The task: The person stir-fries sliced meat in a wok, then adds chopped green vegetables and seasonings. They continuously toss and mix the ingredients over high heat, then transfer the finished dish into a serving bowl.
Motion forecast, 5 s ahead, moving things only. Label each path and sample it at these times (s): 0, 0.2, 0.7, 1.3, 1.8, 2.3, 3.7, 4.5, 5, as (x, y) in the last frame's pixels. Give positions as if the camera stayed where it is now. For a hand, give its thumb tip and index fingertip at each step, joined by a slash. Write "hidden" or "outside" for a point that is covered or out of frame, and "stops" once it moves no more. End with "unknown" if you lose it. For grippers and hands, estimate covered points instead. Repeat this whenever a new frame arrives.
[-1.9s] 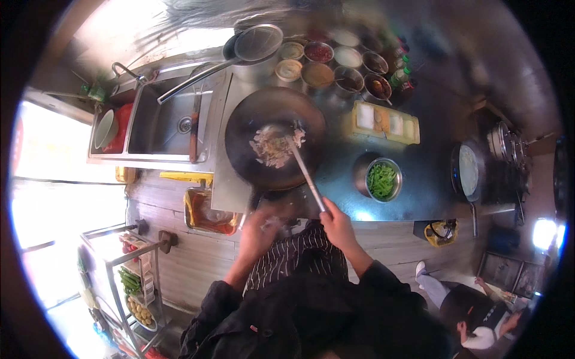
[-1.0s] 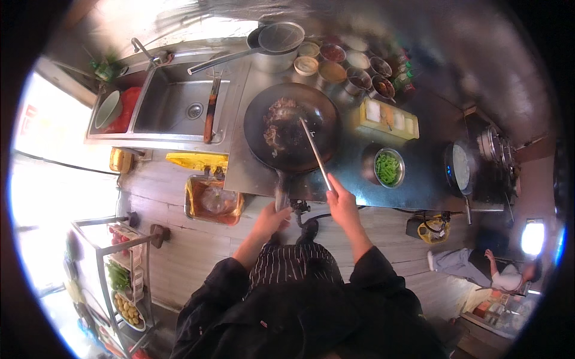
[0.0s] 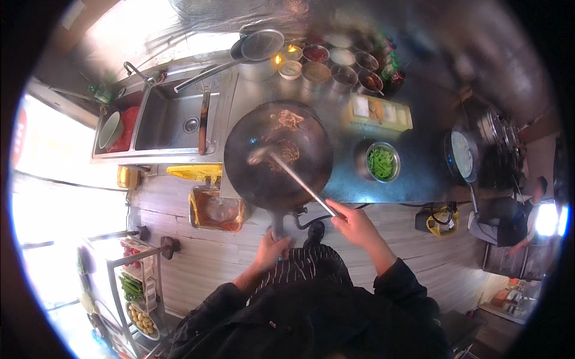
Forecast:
black wok: (278, 155) (278, 139) (279, 141) (278, 156) (279, 154) (279, 131) (280, 133) (277, 143) (278, 141)
long steel ladle: (295, 178) (311, 176) (309, 168) (300, 170) (301, 164) (319, 182) (305, 156) (314, 165) (309, 167)
sliced meat: (285, 139) (282, 144) (276, 144) (291, 118) (286, 127) (280, 136) (282, 135) stops
left hand: (288, 233)/(285, 235) (286, 212)/(283, 214) (286, 218)/(283, 220) (283, 237)/(280, 239) (287, 228)/(283, 231) (282, 202)/(280, 204) (266, 206)/(270, 208) (285, 223)/(282, 225) (282, 218)/(280, 221)
right hand: (337, 221)/(331, 202) (342, 215)/(338, 200) (336, 211)/(335, 192) (329, 223)/(330, 201) (324, 217)/(327, 198) (353, 225)/(347, 206) (319, 186)/(319, 173) (339, 217)/(338, 197) (331, 217)/(332, 197)

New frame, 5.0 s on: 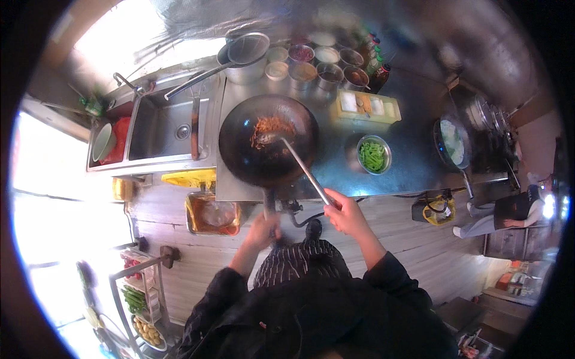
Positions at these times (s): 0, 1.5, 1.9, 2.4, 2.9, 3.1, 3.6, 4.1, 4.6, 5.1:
black wok: (269, 141) (270, 137) (268, 144) (271, 128) (271, 128) (271, 128) (271, 128) (271, 128) (270, 133) (269, 137)
long steel ladle: (301, 164) (292, 175) (278, 184) (268, 174) (253, 165) (252, 167) (260, 170) (296, 165) (299, 164) (311, 172)
small steel bowl: (374, 154) (374, 154) (374, 154) (374, 154) (361, 131) (321, 108) (289, 109) (367, 137) stops
sliced meat: (271, 131) (274, 145) (277, 143) (281, 133) (281, 133) (281, 133) (281, 133) (278, 135) (271, 135) (270, 140)
chopped green vegetables: (372, 155) (372, 155) (372, 155) (372, 155) (361, 130) (321, 108) (279, 133) (278, 127) (273, 128) (269, 142)
left hand: (278, 217)/(277, 220) (274, 207)/(272, 211) (270, 216)/(269, 218) (250, 212)/(257, 214) (265, 213)/(266, 222) (264, 219)/(260, 229) (267, 224)/(261, 231) (310, 215)/(307, 214) (272, 200)/(270, 202) (282, 204)/(280, 208)
right hand: (327, 211)/(326, 192) (315, 216)/(312, 200) (303, 236)/(303, 218) (324, 189)/(319, 191) (365, 151)/(362, 147) (336, 125)/(342, 112) (315, 115)/(321, 98) (320, 189)/(320, 180) (330, 193)/(327, 178) (345, 198)/(337, 184)

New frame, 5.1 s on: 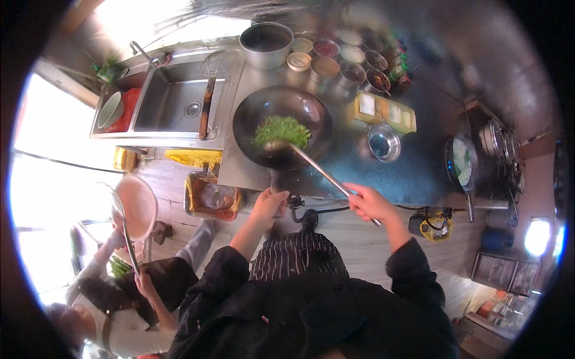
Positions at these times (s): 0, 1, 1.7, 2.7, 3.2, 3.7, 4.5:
black wok: (282, 127) (282, 132) (279, 146) (282, 118) (283, 128) (282, 128) (282, 121)
long steel ladle: (320, 170) (313, 180) (303, 176) (304, 142) (313, 167) (312, 173) (306, 182)
sliced meat: (283, 130) (279, 141) (289, 114) (278, 107) (283, 134) (283, 136) (292, 125)
chopped green vegetables: (282, 133) (282, 138) (287, 116) (277, 109) (283, 134) (282, 136) (302, 128)
left hand: (286, 197)/(283, 202) (274, 201)/(272, 207) (273, 225)/(270, 228) (280, 185)/(278, 187) (283, 197)/(280, 200) (281, 187)/(279, 193) (264, 184)/(262, 185)
right hand: (351, 202)/(345, 186) (347, 218)/(342, 201) (334, 225)/(332, 203) (330, 173)/(324, 154) (343, 199)/(336, 180) (338, 211)/(334, 194) (315, 225)/(312, 213)

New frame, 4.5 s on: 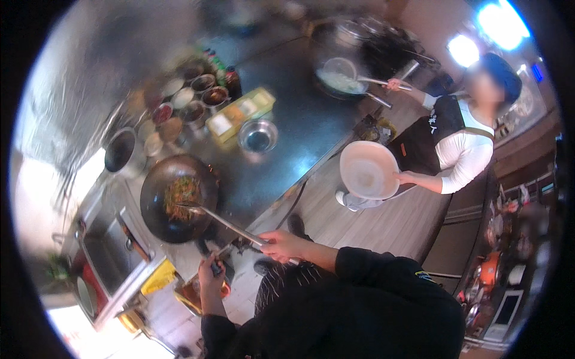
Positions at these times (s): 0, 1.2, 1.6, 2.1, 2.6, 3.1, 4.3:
black wok: (180, 198) (188, 196) (226, 137) (303, 93) (286, 105) (179, 197) (186, 224)
long steel ladle: (229, 225) (365, 88) (359, 92) (374, 88) (348, 88) (232, 184) (219, 229)
sliced meat: (182, 197) (185, 205) (216, 151) (296, 102) (285, 111) (184, 197) (167, 201)
chopped green vegetables: (182, 197) (185, 205) (216, 151) (296, 102) (285, 111) (184, 197) (167, 201)
left hand: (210, 253)/(210, 254) (214, 250)/(214, 255) (254, 223)/(247, 222) (295, 147)/(291, 147) (287, 171)/(283, 175) (220, 254)/(217, 255) (243, 276)/(243, 281)
right hand: (261, 249)/(253, 242) (367, 112)/(368, 107) (359, 107)/(357, 107) (379, 105)/(376, 106) (376, 125)/(368, 118) (275, 209)/(267, 192) (287, 233)/(270, 219)

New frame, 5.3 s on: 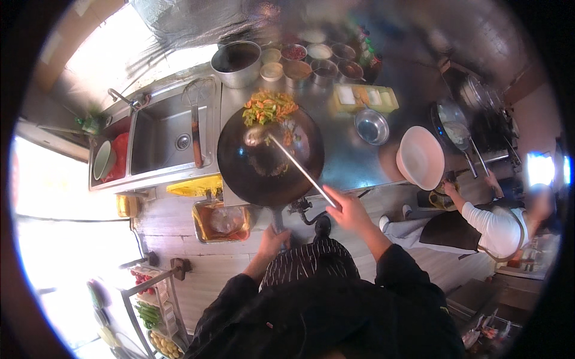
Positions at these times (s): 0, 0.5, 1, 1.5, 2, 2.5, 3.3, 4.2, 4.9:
black wok: (270, 154) (273, 132) (273, 128) (273, 128) (273, 128) (273, 128) (273, 128) (270, 136) (271, 153)
long steel ladle: (296, 164) (294, 171) (294, 171) (294, 171) (294, 171) (294, 171) (294, 171) (306, 164) (305, 186)
small steel bowl: (371, 127) (371, 127) (367, 127) (183, 294) (113, 336) (113, 336) hidden hidden hidden
sliced meat: (270, 109) (276, 131) (276, 131) (276, 131) (276, 131) (276, 131) (276, 131) (274, 141) (268, 138)
chopped green vegetables: (270, 109) (276, 131) (276, 131) (276, 131) (276, 131) (276, 131) (276, 131) (274, 141) (268, 138)
left hand: (290, 230)/(287, 231) (270, 201)/(269, 202) (275, 250)/(275, 249) (217, 288)/(217, 284) (143, 295)/(149, 292) (282, 317)/(281, 312) (259, 273)/(261, 274) (279, 201)/(278, 203) (282, 234)/(280, 235)
right hand: (329, 210)/(326, 187) (313, 195)/(311, 179) (372, 140)/(368, 143) (242, 271)/(240, 263) (262, 285)/(261, 275) (345, 301)/(346, 295) (328, 225)/(334, 210) (349, 193)/(341, 173) (355, 220)/(345, 203)

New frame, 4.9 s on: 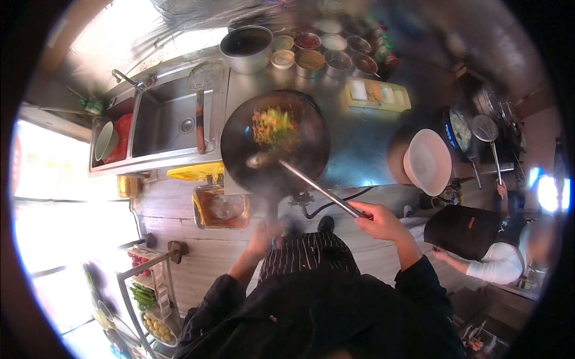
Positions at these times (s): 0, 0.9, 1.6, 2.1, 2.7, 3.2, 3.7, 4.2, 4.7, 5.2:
black wok: (276, 144) (276, 135) (279, 121) stops
long steel ladle: (309, 182) (305, 152) (298, 158) (296, 149) stops
clear bottle of amber liquid: hidden hidden (386, 36) (379, 33) (368, 22) (356, 145) (377, 135) (402, 28) (379, 33) hidden
yellow seasoning box: (377, 95) (377, 95) (377, 95) (377, 95) (377, 95) (377, 95) (377, 95) (377, 95) (377, 96) (378, 111)
small metal spoon: (375, 96) (375, 96) (375, 96) (375, 96) (375, 96) (375, 96) (375, 96) (375, 96) (375, 96) (377, 115)
sliced meat: (274, 128) (281, 109) (283, 120) stops
chopped green vegetables: (274, 128) (281, 109) (283, 121) stops
left hand: (281, 228)/(279, 228) (287, 216)/(284, 217) (264, 195)/(266, 199) (234, 233)/(248, 234) (291, 250)/(296, 254) (270, 269)/(272, 269) (231, 239)/(232, 236) (323, 135)/(321, 134) (339, 97)/(332, 99) (353, 117)/(348, 122)
right hand: (357, 222)/(349, 203) (334, 196)/(335, 176) (318, 187)/(317, 175) (381, 33)/(387, 31) (393, 21)/(390, 15) (328, 113)/(329, 129) (365, 102)/(357, 106) (406, 24)/(410, 21) (395, 32)/(393, 33) (383, 123)/(384, 122)

